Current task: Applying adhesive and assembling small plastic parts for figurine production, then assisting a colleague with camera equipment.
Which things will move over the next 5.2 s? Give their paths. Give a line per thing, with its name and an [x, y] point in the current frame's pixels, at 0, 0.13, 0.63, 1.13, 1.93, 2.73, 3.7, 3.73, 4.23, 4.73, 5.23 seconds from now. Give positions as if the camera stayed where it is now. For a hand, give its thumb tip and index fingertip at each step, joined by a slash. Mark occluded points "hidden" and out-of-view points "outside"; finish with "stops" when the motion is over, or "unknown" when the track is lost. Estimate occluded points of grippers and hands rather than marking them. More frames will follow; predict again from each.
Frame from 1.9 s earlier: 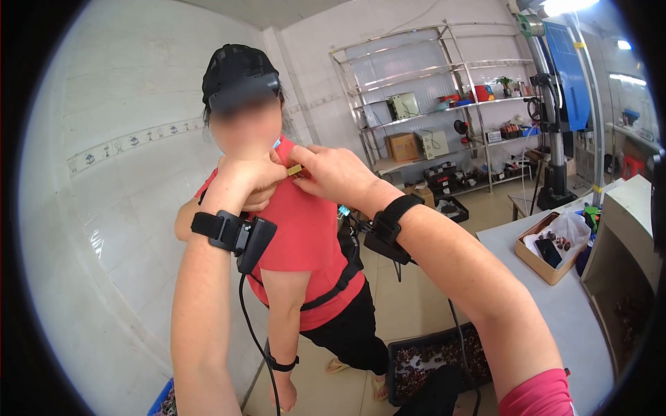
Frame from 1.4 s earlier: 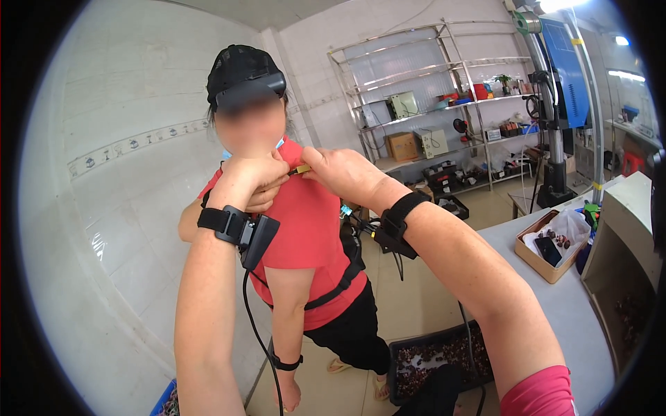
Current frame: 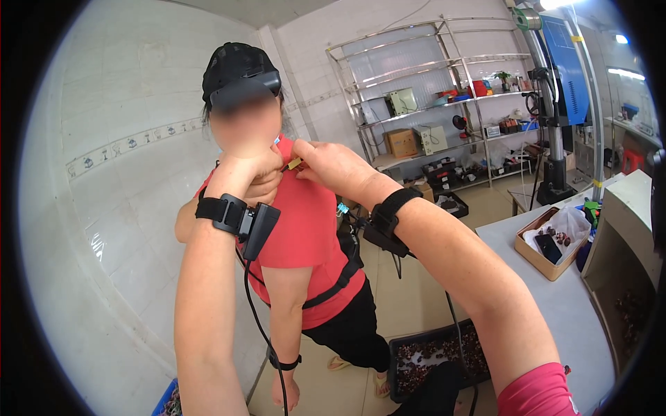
yellow binder clip: [295, 163] [297, 164] [299, 161] [301, 162] [298, 161] [296, 160] hidden hidden hidden hidden [335, 140]
black camera cable: [285, 168] [287, 168] [288, 169] [284, 173] [282, 169] [286, 163] [297, 158] [299, 158] [296, 156] [304, 153] [306, 152]
left hand: [274, 162]/[270, 167] [277, 163]/[272, 168] [276, 169]/[272, 167] [281, 169]/[278, 168] [283, 157]/[282, 164] [284, 164]/[282, 164] [285, 167]/[280, 167] [285, 166]/[281, 166] [293, 162]/[288, 153] stops
right hand: [302, 172]/[306, 157] [303, 173]/[306, 157] [305, 172]/[309, 155] [306, 172]/[312, 155] [303, 170]/[307, 154] [300, 167]/[306, 150] [313, 139]/[312, 137] [313, 138]/[308, 132] [307, 154]/[304, 147] [336, 147]/[335, 144] [336, 143]/[334, 135]

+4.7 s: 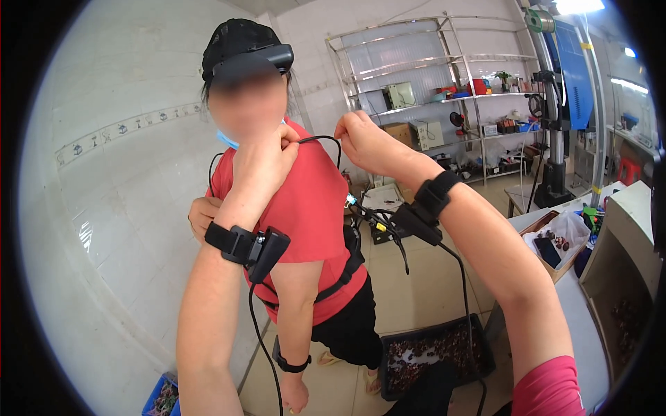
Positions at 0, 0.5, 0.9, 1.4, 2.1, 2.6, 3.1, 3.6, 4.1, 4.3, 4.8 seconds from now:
yellow binder clip: hidden [341, 128] hidden hidden hidden [309, 123] [299, 122] [311, 125] [307, 135] stops
right hand: [340, 136]/[339, 133] [342, 131]/[340, 122] [328, 130]/[333, 128] [306, 130]/[309, 126] [323, 130]/[328, 130] [309, 118]/[315, 117] [301, 123]/[303, 112] [321, 125]/[321, 116] [318, 133]/[314, 127] stops

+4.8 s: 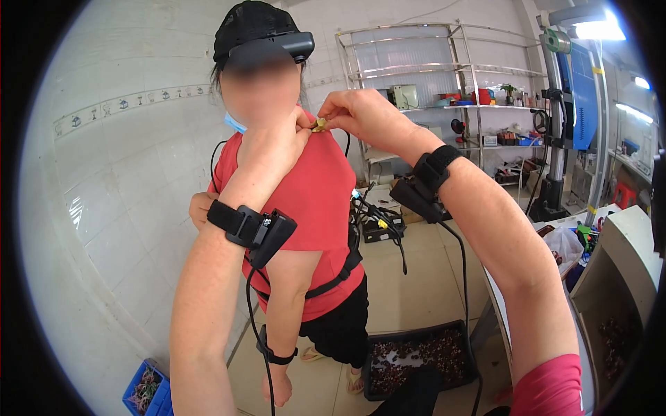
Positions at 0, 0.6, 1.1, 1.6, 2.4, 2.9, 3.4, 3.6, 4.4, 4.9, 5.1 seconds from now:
black camera cable: [313, 129] [311, 129] [310, 128] [302, 129] [298, 131] [285, 151] stops
left hand: [304, 132]/[301, 127] [302, 133]/[300, 128] [303, 132]/[299, 126] [304, 142]/[301, 121] [302, 134]/[296, 125] [368, 323]/[372, 293] [383, 374]/[393, 352] [382, 378]/[394, 356] [386, 388]/[392, 368] [386, 408]/[384, 395] [393, 414]/[389, 402]
right hand: [329, 123]/[326, 117] [326, 127]/[324, 117] [324, 128]/[318, 110] [358, 159]/[357, 122] [372, 240]/[364, 218] [323, 128]/[311, 109] [325, 134]/[319, 110] [324, 130]/[322, 112] [346, 157]/[346, 120] [404, 353]/[397, 343] [405, 353]/[396, 346]

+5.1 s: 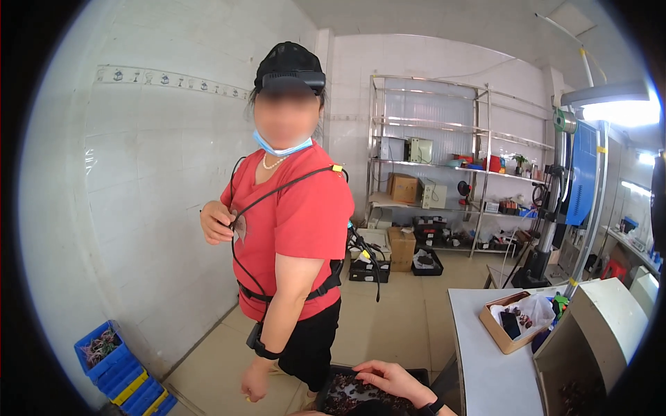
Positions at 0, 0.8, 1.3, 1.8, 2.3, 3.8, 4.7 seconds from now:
yellow binder clip: [337, 168] [337, 168] [337, 168] [337, 168] [337, 168] [337, 168] [324, 163]
left hand: outside outside [425, 348]/[424, 350] outside outside outside/[365, 413] [334, 389]/[347, 379]
right hand: [362, 376]/[356, 369] outside outside unknown

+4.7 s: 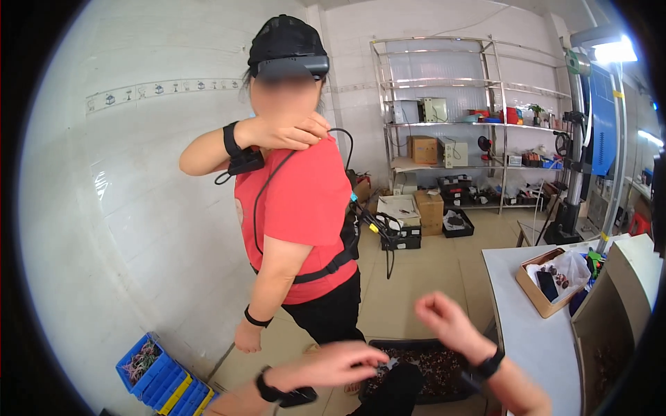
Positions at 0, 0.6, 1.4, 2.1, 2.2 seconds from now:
black camera cable: [283, 161] [283, 161] [306, 129] stops
left hand: [372, 372]/[384, 359] [296, 177]/[300, 159] [299, 136]/[299, 131] [291, 136]/[295, 132] [290, 136]/[295, 131]
right hand: [418, 311]/[417, 309] [319, 141]/[312, 123] [332, 123]/[335, 113] [310, 124]/[308, 125] [310, 124]/[306, 125]

